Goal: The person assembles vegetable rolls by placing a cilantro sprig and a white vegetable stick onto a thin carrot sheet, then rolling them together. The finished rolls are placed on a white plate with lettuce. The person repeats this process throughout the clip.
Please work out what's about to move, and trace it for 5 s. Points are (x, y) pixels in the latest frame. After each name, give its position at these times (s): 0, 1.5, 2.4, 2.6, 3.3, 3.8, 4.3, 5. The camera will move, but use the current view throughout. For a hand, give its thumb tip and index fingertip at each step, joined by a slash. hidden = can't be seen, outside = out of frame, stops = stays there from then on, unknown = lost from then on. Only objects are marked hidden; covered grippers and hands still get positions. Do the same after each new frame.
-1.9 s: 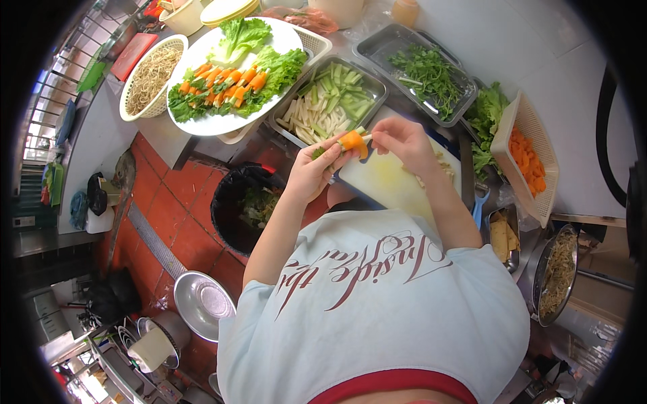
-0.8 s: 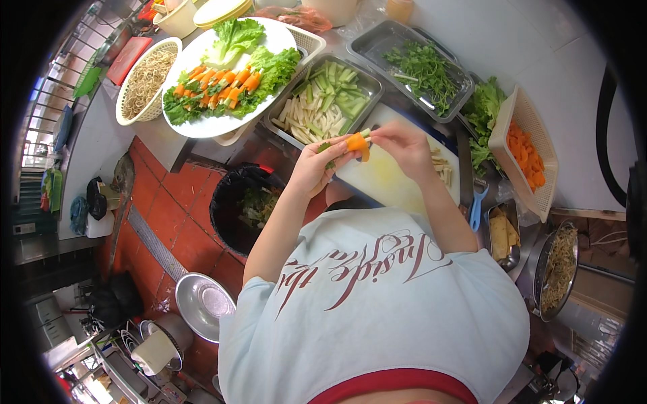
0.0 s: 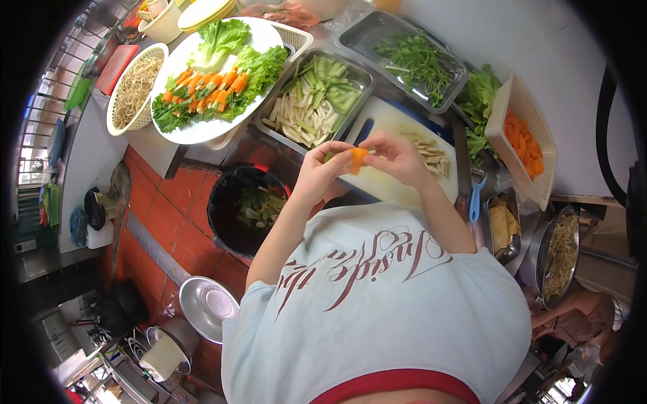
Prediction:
carrot-wrapped vegetable roll: (357, 156) (363, 149) (268, 91) (178, 72) stops
left hand: (348, 153)/(352, 148) (361, 157)/(358, 143) (264, 100)/(258, 91) (176, 74)/(172, 72) (147, 71)/(146, 71) (277, 168)/(277, 165) (307, 170)/(307, 165) (435, 167)/(438, 143)
right hand: (368, 159)/(364, 147) (374, 159)/(371, 145) (404, 132)/(402, 122) (425, 136)/(423, 130) (421, 140)/(420, 136) (526, 132)/(524, 125) (527, 138)/(529, 135) (453, 154)/(442, 148)

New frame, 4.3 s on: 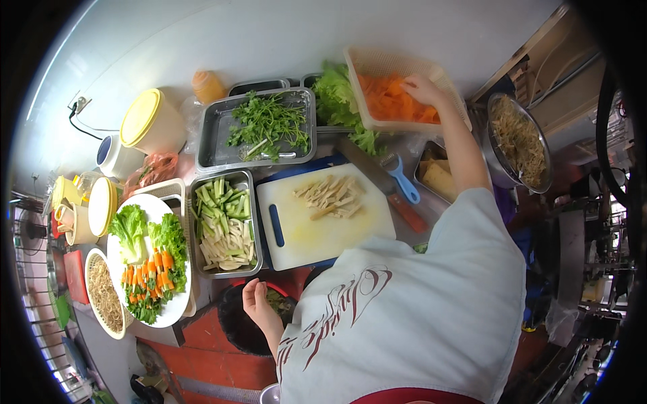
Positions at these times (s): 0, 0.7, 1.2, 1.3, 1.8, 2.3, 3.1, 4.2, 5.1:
carrot sheet vegetable roll: hidden (322, 207) (296, 242) (300, 246) (306, 239) (264, 275) (241, 279) (293, 227) (287, 229)
left hand: (259, 284)/(257, 281) (334, 217)/(321, 195) (280, 240)/(293, 231) (286, 244)/(298, 236) (285, 240)/(307, 232) (262, 276)/(267, 270) (233, 281)/(240, 274) (289, 227)/(296, 221) (299, 243)/(297, 226)
right hand: (404, 87)/(404, 82) (332, 205)/(323, 206) (376, 88)/(369, 82) (374, 91)/(370, 85) (316, 209)/(308, 207) (235, 222)/(225, 224) (226, 228)/(219, 229) (331, 192)/(334, 185) (298, 226)/(288, 216)

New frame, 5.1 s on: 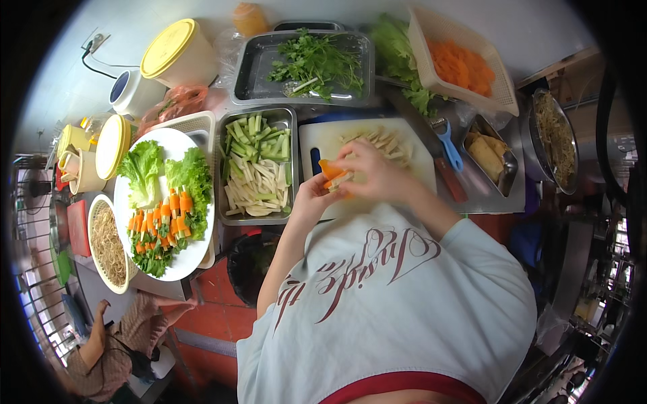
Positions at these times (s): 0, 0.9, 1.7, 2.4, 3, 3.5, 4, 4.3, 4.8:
carrot sheet vegetable roll: (333, 175) (314, 186) (299, 176) (287, 160) (295, 162) (294, 160) (298, 158) (302, 161) (303, 160)
left hand: (343, 192)/(342, 174) (323, 197)/(321, 181) (309, 181)/(309, 168) (300, 163)/(299, 151) (298, 167)/(299, 150) (306, 165)/(298, 152) (309, 164)/(303, 151) (310, 165)/(302, 151) (309, 160)/(308, 154)
right hand: (348, 173)/(338, 161) (316, 42)/(316, 42) (319, 61)/(319, 63) (313, 153)/(308, 151) (316, 162)/(304, 160) (318, 159)/(310, 157) (319, 158)/(310, 152) (322, 161)/(315, 152) (320, 163)/(309, 153)

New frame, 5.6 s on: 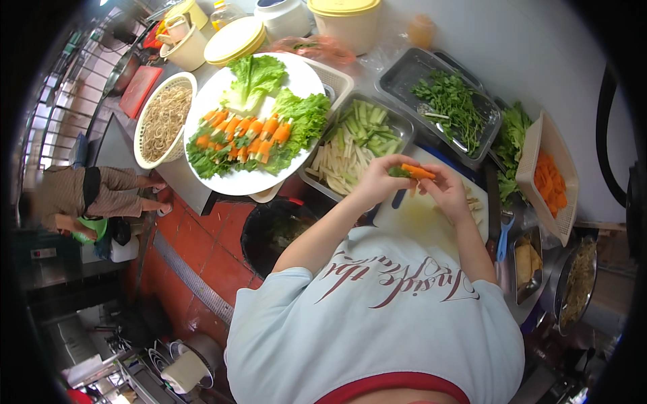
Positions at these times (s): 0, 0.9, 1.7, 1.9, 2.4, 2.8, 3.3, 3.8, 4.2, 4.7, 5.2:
carrot sheet vegetable roll: (416, 172) (408, 175) (252, 110) (246, 105) (274, 110) stops
long thin carrot sheet with vegetable sticks: hidden hidden hidden hidden hidden (577, 170) (463, 162) (392, 175) (407, 183) (414, 202) (412, 203)
left hand: (412, 184)/(414, 168) (409, 183)/(409, 170) (273, 108)/(262, 105) (279, 106)/(260, 99) (305, 126)/(299, 118) (383, 162)/(384, 156) (434, 194)/(439, 182) (386, 172)/(384, 166) (402, 178)/(407, 177) (415, 191)/(417, 194) (412, 189)/(416, 195)
right hand: (423, 184)/(422, 169) (417, 185)/(413, 169) (473, 175)/(470, 172) (524, 172)/(521, 169) (555, 182)/(554, 189) (593, 169)/(587, 158) (485, 147)/(476, 140) (421, 209)/(421, 197) (468, 196)/(468, 190) (457, 208)/(460, 203) (449, 211)/(453, 205)

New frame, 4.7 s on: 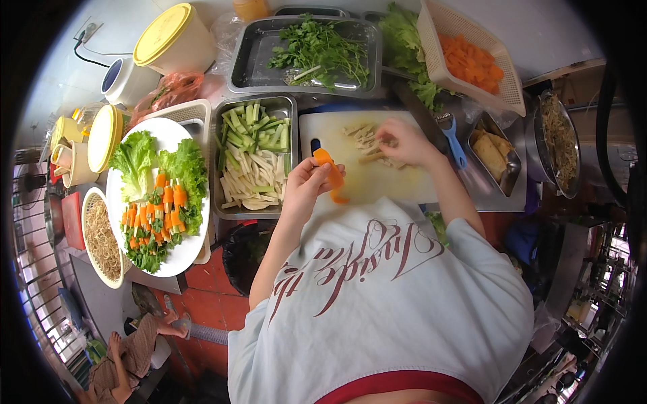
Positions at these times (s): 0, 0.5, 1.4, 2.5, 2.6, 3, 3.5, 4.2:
long thin carrot sheet with vegetable sticks: (332, 174) (333, 173) (317, 180) (308, 179) (306, 179) (306, 178) (314, 182) (316, 182)
left hand: (326, 163)/(330, 163) (323, 161)/(332, 163) (316, 175)/(319, 170) (301, 176)/(304, 169) (294, 176)/(299, 169) (292, 176)/(296, 168) (308, 181)/(311, 173) (306, 181)/(310, 172)
right hand: (384, 147)/(384, 140) (374, 158)/(375, 150) (293, 146)/(286, 135) (255, 119)/(253, 113) (262, 118)/(258, 114) (296, 163)/(294, 152) (253, 167)/(243, 166) (259, 138)/(262, 134)

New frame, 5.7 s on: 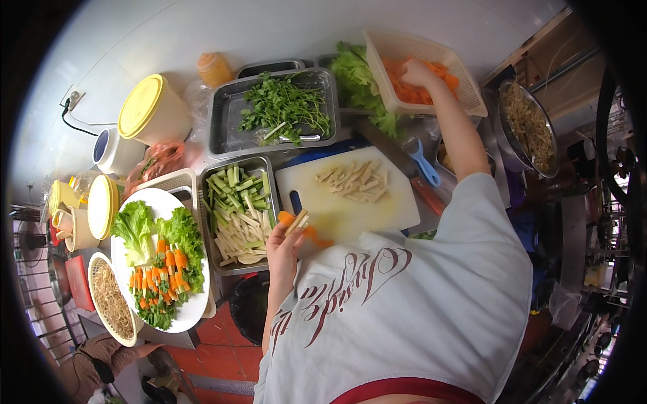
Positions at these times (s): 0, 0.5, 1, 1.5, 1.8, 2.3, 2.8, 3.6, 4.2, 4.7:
long thin carrot sheet with vegetable sticks: (300, 226) (300, 225) (298, 225) (308, 215) (309, 217) (296, 221) stops
left hand: (297, 228)/(293, 219) (296, 228)/(293, 218) (297, 228)/(294, 217) (317, 223)/(310, 206) (316, 224)/(309, 209) (303, 227)/(296, 214) stops
right hand: (402, 82)/(401, 77) (403, 96)/(400, 89) (405, 77)/(404, 74) (318, 208)/(316, 205) (282, 148)/(284, 144) (262, 112)/(263, 107) (262, 115)/(260, 110) (272, 107)/(279, 102) (286, 102)/(283, 98) (288, 113)/(291, 110)

